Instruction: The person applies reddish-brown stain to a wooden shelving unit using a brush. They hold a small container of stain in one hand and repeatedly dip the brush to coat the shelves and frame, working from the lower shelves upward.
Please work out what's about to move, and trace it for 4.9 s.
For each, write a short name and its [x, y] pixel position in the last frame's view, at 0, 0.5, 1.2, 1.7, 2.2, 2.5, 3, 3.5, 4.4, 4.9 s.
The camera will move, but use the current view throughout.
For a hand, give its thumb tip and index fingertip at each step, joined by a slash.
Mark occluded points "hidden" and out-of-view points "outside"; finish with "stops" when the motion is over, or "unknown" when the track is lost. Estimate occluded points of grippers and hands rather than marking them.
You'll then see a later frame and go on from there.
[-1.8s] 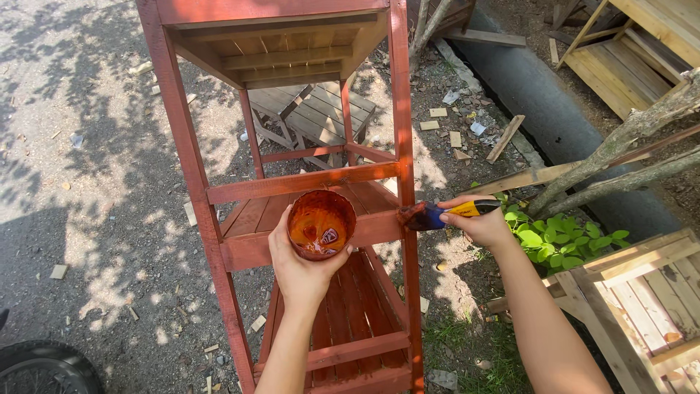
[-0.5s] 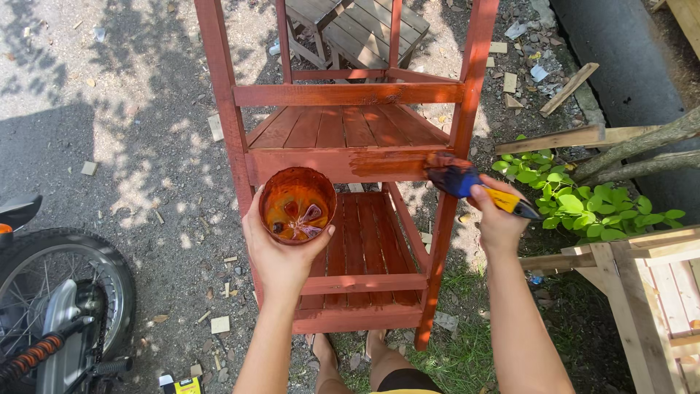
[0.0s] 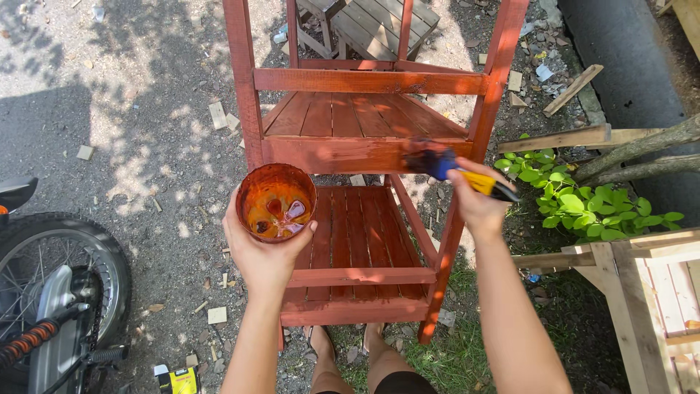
round plastic stain container: [277, 204] [261, 211] [228, 217] [215, 220] [210, 213] [199, 215] [204, 207] [262, 200] [334, 182] [396, 144]
paintbrush with blue, yellow and black handle: [459, 173] [351, 168] [315, 163] [377, 185] [351, 182] [359, 197] [349, 176] [350, 176] [408, 190] [562, 77]
left hand: [311, 224]/[242, 188] [297, 232]/[225, 195] [266, 237]/[186, 203] [254, 242]/[175, 205] [250, 236]/[167, 196] [242, 237]/[163, 199] [245, 230]/[162, 190] [296, 228]/[226, 180] [368, 209]/[304, 158] [420, 180]/[366, 114]
right hand: [450, 172]/[461, 161] [345, 170]/[350, 159] [309, 160]/[316, 150] [371, 184]/[377, 173] [346, 183]/[350, 171] [353, 194]/[356, 182] [345, 175]/[349, 165] [344, 178]/[350, 166] [400, 190]/[407, 178] [552, 78]/[563, 64]

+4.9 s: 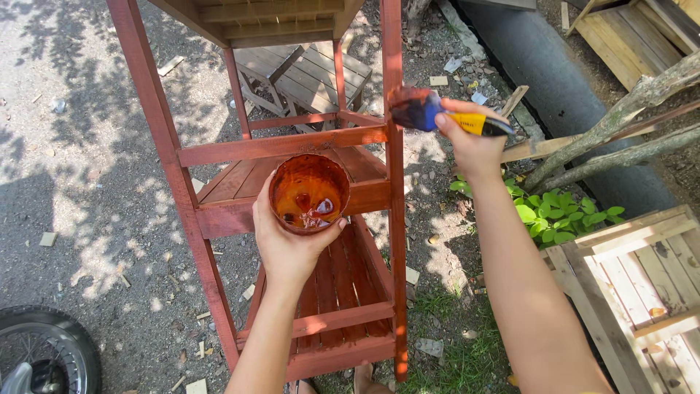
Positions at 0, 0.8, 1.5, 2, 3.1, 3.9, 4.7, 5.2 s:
round plastic stain container: [310, 195] [320, 208] [306, 224] [294, 233] [268, 237] [300, 284] [296, 285] [277, 292]
paintbrush with blue, yellow and black handle: [448, 116] [429, 255] [396, 239] [386, 245] [386, 245] [404, 305] [406, 313] [394, 308]
left hand: [339, 222]/[276, 174] [350, 232]/[290, 191] [338, 247]/[278, 207] [324, 261]/[265, 213] [298, 266]/[234, 217] [314, 313]/[272, 259] [311, 315]/[270, 262] [297, 320]/[249, 270]
right hand: [441, 118]/[447, 106] [423, 262]/[420, 251] [392, 229]/[398, 225] [380, 242]/[384, 239] [385, 255]/[382, 249] [413, 319]/[403, 308] [416, 319]/[407, 311] [386, 315]/[384, 305]

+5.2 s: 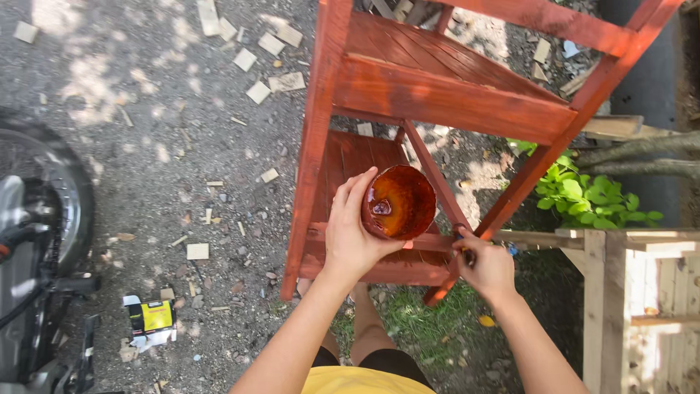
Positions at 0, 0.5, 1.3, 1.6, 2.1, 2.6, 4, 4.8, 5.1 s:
round plastic stain container: [398, 204] [258, 170] [266, 163] [267, 164] [255, 176] [256, 185] [253, 127] [266, 108] [289, 110]
paintbrush with blue, yellow and black handle: [465, 250] [377, 149] [352, 178] [352, 163] [334, 207] [334, 192] [385, 144] [416, 54] [405, 100]
left hand: [408, 240]/[374, 169] [291, 198]/[215, 144] [301, 190]/[231, 138] [306, 190]/[239, 142] [299, 200]/[223, 160] [299, 205]/[226, 170] [301, 155]/[202, 104] [306, 143]/[213, 76] [328, 148]/[243, 78]
right hand: [452, 253]/[454, 243] [377, 152]/[384, 143] [341, 191]/[341, 194] [349, 180]/[348, 184] [332, 218]/[333, 220] [337, 204]/[336, 208] [379, 159]/[380, 158] [401, 74]/[407, 63] [392, 113]/[404, 104]

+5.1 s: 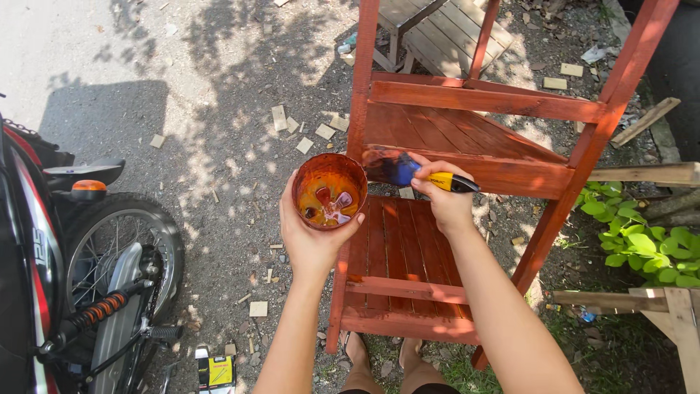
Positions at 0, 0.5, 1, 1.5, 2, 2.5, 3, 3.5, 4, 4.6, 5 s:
round plastic stain container: [329, 192] [376, 208] [341, 215] [310, 256] [339, 272] [356, 276] [413, 288] [456, 301] [438, 267] [414, 264] [410, 265]
paintbrush with blue, yellow and black handle: [422, 174] [631, 232] [420, 246] [394, 268] [398, 260] [415, 264] [522, 294] [466, 301] [536, 282] [492, 282] [498, 279]
left hand: [359, 216]/[298, 173] [402, 235]/[353, 185] [373, 248]/[320, 204] [339, 279]/[285, 241] [359, 298]/[315, 253] [373, 304]/[334, 254] [414, 317]/[394, 260] [459, 330]/[448, 273] [440, 297]/[421, 245] [421, 295]/[395, 243] [419, 295]/[390, 244]
right hand: [413, 185]/[421, 178] [619, 233]/[632, 232] [418, 246]/[422, 237] [394, 259]/[398, 260] [394, 252]/[405, 254] [411, 261]/[414, 264] [519, 288]/[520, 286] [453, 310]/[451, 298] [531, 278]/[532, 274] [487, 286]/[486, 277] [490, 286]/[487, 277]

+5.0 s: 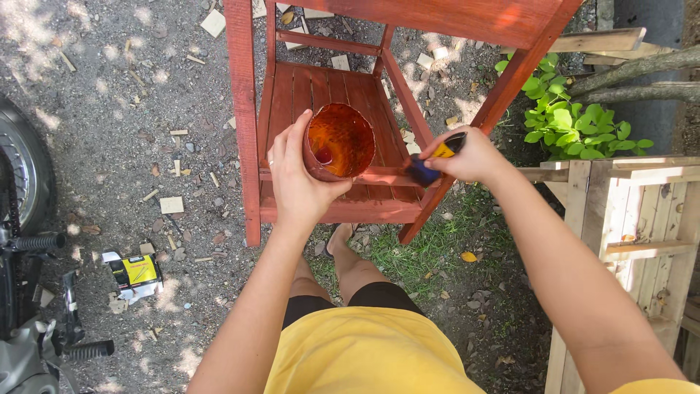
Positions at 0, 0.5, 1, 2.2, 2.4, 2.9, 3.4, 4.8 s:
round plastic stain container: [338, 142] [314, 142] [293, 135] [224, 153] [220, 150] [219, 153] [214, 153] [217, 192]
paintbrush with blue, yellow and black handle: [436, 159] [431, 144] [379, 137] [381, 135] [361, 141] [343, 140] [391, 146] [290, 193]
left hand: [348, 179]/[310, 114] [329, 176]/[280, 112] [315, 173]/[252, 108] [257, 180]/[171, 129] [256, 182]/[170, 129] [254, 182]/[167, 130] [250, 180]/[159, 131] [259, 211]/[172, 176]
right hand: [427, 167]/[425, 157] [433, 156]/[435, 152] [377, 143]/[377, 136] [375, 128]/[374, 125] [359, 141]/[358, 134] [338, 135]/[337, 130] [387, 137]/[387, 137] [301, 207]/[289, 200]

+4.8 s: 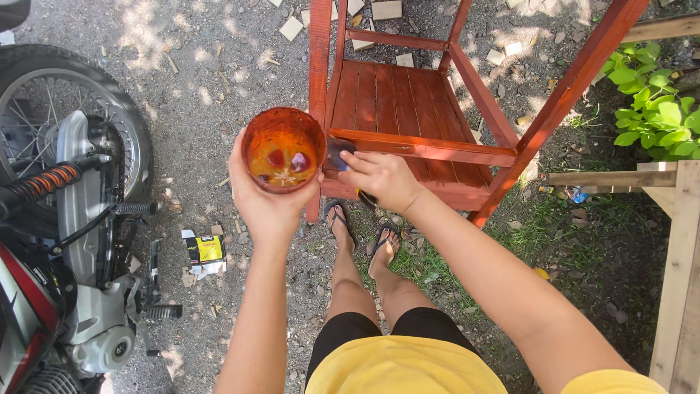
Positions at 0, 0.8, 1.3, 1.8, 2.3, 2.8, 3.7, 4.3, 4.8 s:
round plastic stain container: [283, 150] [282, 147] [333, 160] [340, 149] [344, 151] [346, 147] [423, 172] [426, 176] [415, 178]
paintbrush with blue, yellow and black handle: [350, 167] [392, 160] [482, 199] [377, 201] [421, 209] [514, 218] [518, 219] [524, 220] [526, 220]
left hand: [320, 174]/[246, 129] [312, 175]/[239, 125] [350, 190]/[304, 125] [365, 182]/[321, 117] [369, 183]/[327, 124] [368, 180]/[326, 118] [439, 205]/[406, 140] [448, 206]/[406, 148] [440, 209]/[395, 153]
right hand: [360, 183]/[348, 174] [397, 176]/[385, 166] [481, 204]/[480, 193] [376, 205]/[375, 200] [417, 207]/[421, 204] [502, 213]/[509, 211] [516, 219]/[523, 214] [514, 218]/[519, 216] [519, 218]/[526, 215]

